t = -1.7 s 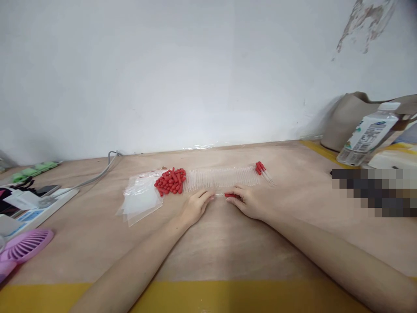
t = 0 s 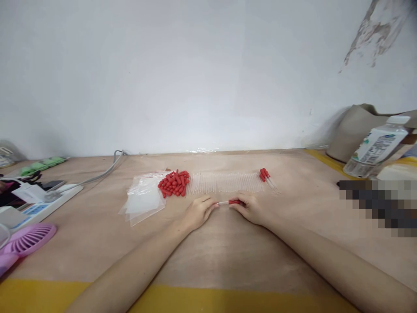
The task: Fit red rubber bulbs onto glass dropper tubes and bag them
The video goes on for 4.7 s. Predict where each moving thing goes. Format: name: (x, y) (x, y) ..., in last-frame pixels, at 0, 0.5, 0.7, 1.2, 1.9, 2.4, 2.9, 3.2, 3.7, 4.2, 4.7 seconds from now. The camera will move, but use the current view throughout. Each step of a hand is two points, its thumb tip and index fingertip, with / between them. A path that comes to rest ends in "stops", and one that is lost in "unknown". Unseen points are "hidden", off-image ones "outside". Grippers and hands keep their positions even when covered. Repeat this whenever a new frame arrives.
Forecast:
red rubber bulb: (233, 202) (232, 204) (231, 203) (257, 166) (266, 173) (268, 174) (271, 174) (270, 174) stops
glass dropper tube: (221, 203) (221, 205) (221, 204) (250, 180) (272, 183) (274, 184) hidden hidden hidden (272, 184) (273, 184)
left hand: (217, 205)/(220, 204) (219, 207)/(222, 205) (220, 206)/(224, 203) (218, 202)/(221, 194) (219, 204)/(220, 205) stops
right hand: (232, 205)/(230, 205) (229, 207)/(228, 207) (230, 205)/(227, 204) (255, 162)/(257, 159) (268, 171)/(269, 171) (270, 172)/(272, 171) (263, 175)/(262, 172) (261, 177)/(257, 175) (261, 175)/(258, 175) (265, 167)/(266, 167) (270, 160)/(271, 162)

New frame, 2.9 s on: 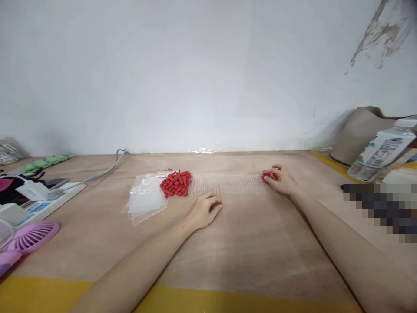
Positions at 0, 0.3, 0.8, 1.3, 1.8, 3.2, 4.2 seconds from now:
red rubber bulb: hidden hidden hidden hidden (274, 169) (243, 196) (237, 200)
left hand: (221, 205)/(223, 207) (221, 205)/(223, 207) (221, 205)/(223, 207) (221, 206)/(223, 207) (219, 203)/(221, 204) (217, 178)/(216, 178) (214, 202)/(225, 198)
right hand: (266, 177)/(265, 173) (264, 178)/(260, 176) (264, 177)/(261, 176) (268, 168)/(269, 169) (273, 162)/(274, 164) (242, 197)/(239, 197) (237, 201)/(232, 202)

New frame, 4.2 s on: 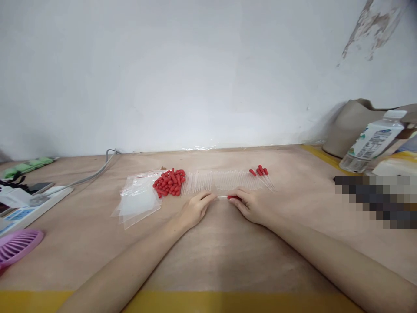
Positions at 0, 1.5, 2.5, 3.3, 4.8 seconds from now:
red rubber bulb: (232, 197) (232, 200) (271, 160) (266, 169) (266, 169)
glass dropper tube: (220, 197) (219, 201) (276, 173) (271, 179) hidden
left hand: (209, 201)/(219, 196) (213, 203)/(216, 201) (214, 202)/(218, 195) (215, 202)/(219, 202) (215, 203)/(217, 205)
right hand: (232, 198)/(227, 200) (231, 203)/(229, 204) (263, 153)/(265, 153) (266, 167)/(269, 169) (256, 178)/(259, 175)

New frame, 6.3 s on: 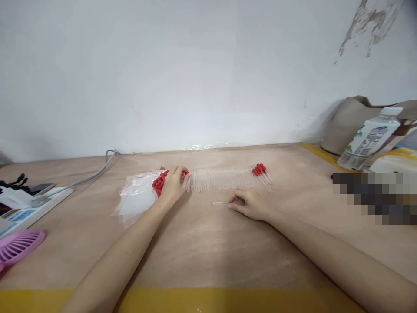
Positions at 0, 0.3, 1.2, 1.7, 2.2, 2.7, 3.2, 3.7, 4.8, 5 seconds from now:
red rubber bulb: (184, 174) (211, 197) (211, 195) (214, 201) (214, 202) (213, 200) (214, 202) (215, 204) (229, 174) (251, 162)
glass dropper tube: (222, 203) (224, 201) (224, 195) (226, 201) (227, 200) (227, 198) (228, 201) (228, 204) (239, 183) (259, 171)
left hand: (189, 175)/(190, 175) (207, 196)/(211, 193) (214, 198)/(216, 196) (216, 203)/(219, 204) (217, 204)/(219, 204) (217, 204)/(218, 200) (217, 205)/(218, 203) (220, 208)/(220, 206) (212, 200)/(212, 188) (213, 202)/(215, 195)
right hand: (231, 206)/(231, 205) (233, 200)/(235, 202) (232, 197)/(225, 196) (232, 200)/(227, 203) (233, 201)/(229, 201) (234, 200)/(232, 198) (235, 203)/(233, 206) (232, 204)/(232, 208) (241, 185)/(243, 193) (255, 170)/(259, 177)

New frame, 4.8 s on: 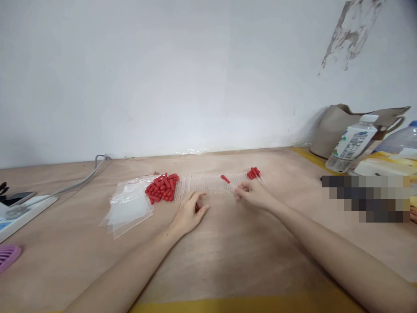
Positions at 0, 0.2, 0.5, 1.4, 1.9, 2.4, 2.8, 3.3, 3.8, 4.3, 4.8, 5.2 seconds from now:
red rubber bulb: (225, 178) (245, 166) (250, 169) (250, 171) (250, 171) (250, 171) (250, 171) hidden hidden hidden hidden hidden
glass dropper tube: (235, 188) (254, 175) (257, 177) hidden hidden hidden hidden hidden hidden hidden hidden hidden
red rubber bulb: hidden hidden hidden hidden hidden (171, 183) (181, 185) (207, 210) (211, 206) (213, 211) stops
glass dropper tube: hidden hidden hidden hidden hidden (239, 177) (220, 209) (223, 213) (224, 202) (224, 210) stops
left hand: (207, 206)/(208, 194) (209, 207)/(210, 200) (209, 207)/(211, 202) (209, 207)/(211, 207) (180, 186)/(178, 187) (174, 185)/(172, 182) (184, 189)/(182, 187) (214, 211)/(211, 210) (213, 208)/(216, 208) (215, 213)/(218, 215) stops
right hand: (236, 189)/(239, 198) (249, 174)/(254, 181) (253, 176)/(257, 183) (249, 179)/(252, 184) (251, 182)/(254, 183) (244, 184)/(246, 187) (232, 210)/(234, 211) (227, 212)/(230, 213) (232, 204)/(228, 205) (230, 210)/(225, 214) (231, 209)/(227, 211) (229, 210)/(226, 216)

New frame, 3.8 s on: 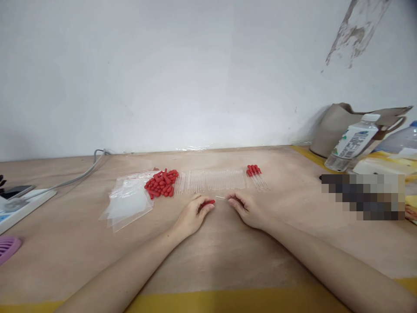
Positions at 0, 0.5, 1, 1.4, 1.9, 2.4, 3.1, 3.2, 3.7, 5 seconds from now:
red rubber bulb: (210, 202) (212, 207) (211, 207) (210, 207) (208, 206) (209, 209) (209, 210) (209, 210) (216, 180) (250, 169)
glass dropper tube: (223, 198) (223, 206) (224, 205) (223, 207) (222, 204) (222, 207) (221, 209) (221, 209) (229, 187) hidden
left hand: (212, 204)/(215, 204) (214, 209)/(217, 211) (216, 210)/(218, 208) (214, 211)/(217, 208) (214, 210)/(215, 205) (215, 212)/(216, 212) (214, 212)/(217, 211) (214, 212)/(216, 210) (207, 203)/(205, 186) (208, 205)/(211, 197)
right hand: (231, 200)/(227, 201) (229, 206)/(224, 209) (230, 205)/(226, 207) (228, 206)/(225, 212) (228, 206)/(226, 207) (227, 207)/(226, 211) (221, 209)/(223, 215) (221, 208)/(223, 215) (234, 187)/(232, 191) (247, 177)/(249, 182)

